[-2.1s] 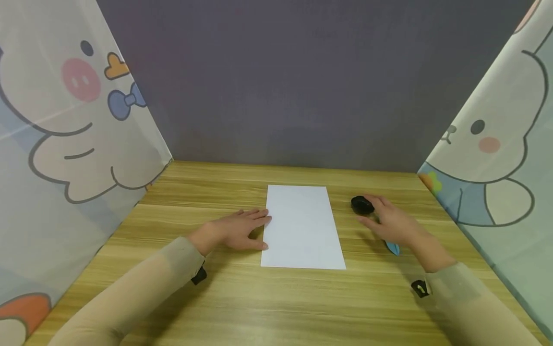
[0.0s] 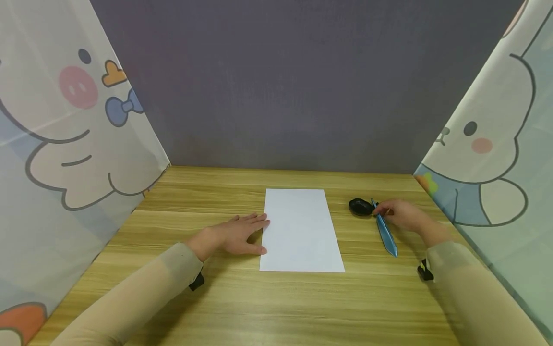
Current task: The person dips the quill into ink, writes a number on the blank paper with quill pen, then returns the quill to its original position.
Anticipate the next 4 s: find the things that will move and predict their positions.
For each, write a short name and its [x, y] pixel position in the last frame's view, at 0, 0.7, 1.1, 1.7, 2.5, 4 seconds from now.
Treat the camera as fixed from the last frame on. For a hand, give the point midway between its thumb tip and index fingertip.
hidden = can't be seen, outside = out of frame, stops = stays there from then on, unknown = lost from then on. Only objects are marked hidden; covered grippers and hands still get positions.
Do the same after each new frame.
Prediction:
blue feather quill pen: [384, 229] [386, 207] [392, 187] [383, 173] [387, 175] [372, 169]
right hand: [384, 218] [387, 207] [389, 198] [381, 193] [377, 195] [364, 187]

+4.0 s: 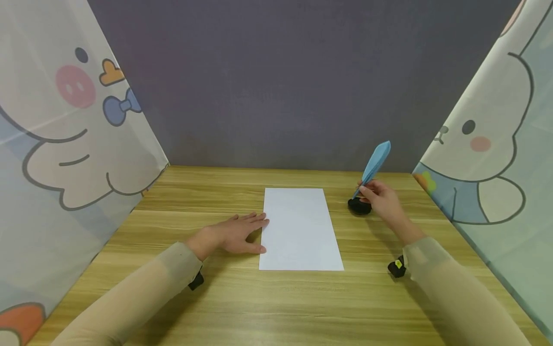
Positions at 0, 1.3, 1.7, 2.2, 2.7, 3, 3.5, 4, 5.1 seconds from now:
blue feather quill pen: [372, 168] [328, 163] [321, 166] [318, 167] [317, 167] [316, 167] [317, 168] [318, 168] [312, 168]
right hand: [363, 186] [317, 179] [310, 180] [308, 180] [307, 180] [307, 180] [308, 181] [308, 181] [303, 183]

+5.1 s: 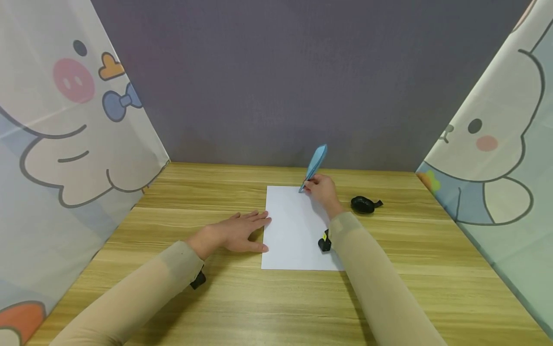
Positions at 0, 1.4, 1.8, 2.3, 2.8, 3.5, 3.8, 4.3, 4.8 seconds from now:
blue feather quill pen: [314, 166] [301, 170] [299, 171] [294, 173] [290, 175] [285, 179] [284, 180] [281, 184] [280, 187]
right hand: [306, 181] [294, 187] [291, 189] [286, 191] [283, 194] [278, 199] [276, 201] [275, 205] [273, 209]

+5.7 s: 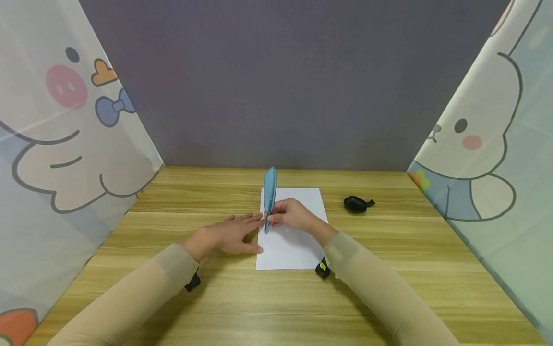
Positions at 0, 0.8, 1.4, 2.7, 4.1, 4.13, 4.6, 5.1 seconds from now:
blue feather quill pen: [270, 197] [272, 205] [276, 211] [298, 217] [320, 213] [321, 213] [326, 208] [331, 203]
right hand: [265, 221] [268, 231] [272, 238] [295, 245] [319, 241] [319, 240] [324, 236] [328, 228]

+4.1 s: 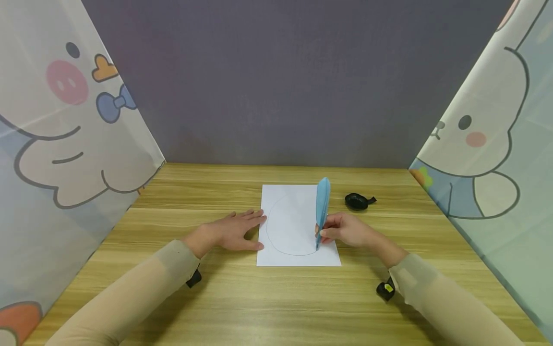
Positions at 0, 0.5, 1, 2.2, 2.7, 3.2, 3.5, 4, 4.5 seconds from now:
blue feather quill pen: [321, 210] [327, 206] [332, 201] [330, 187] [327, 183] [320, 181] [314, 181] [305, 179] [298, 179]
right hand: [320, 238] [325, 233] [328, 225] [326, 209] [322, 204] [316, 201] [311, 200] [300, 200] [293, 200]

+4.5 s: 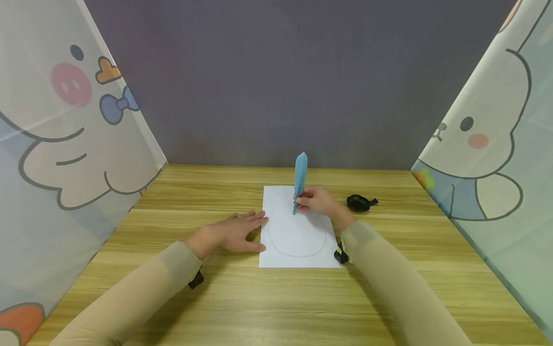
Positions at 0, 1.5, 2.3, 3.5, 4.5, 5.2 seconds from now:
blue feather quill pen: [300, 181] [277, 185] [271, 187] [315, 182] [351, 183] [367, 178]
right hand: [295, 201] [274, 207] [268, 210] [308, 203] [344, 206] [358, 197]

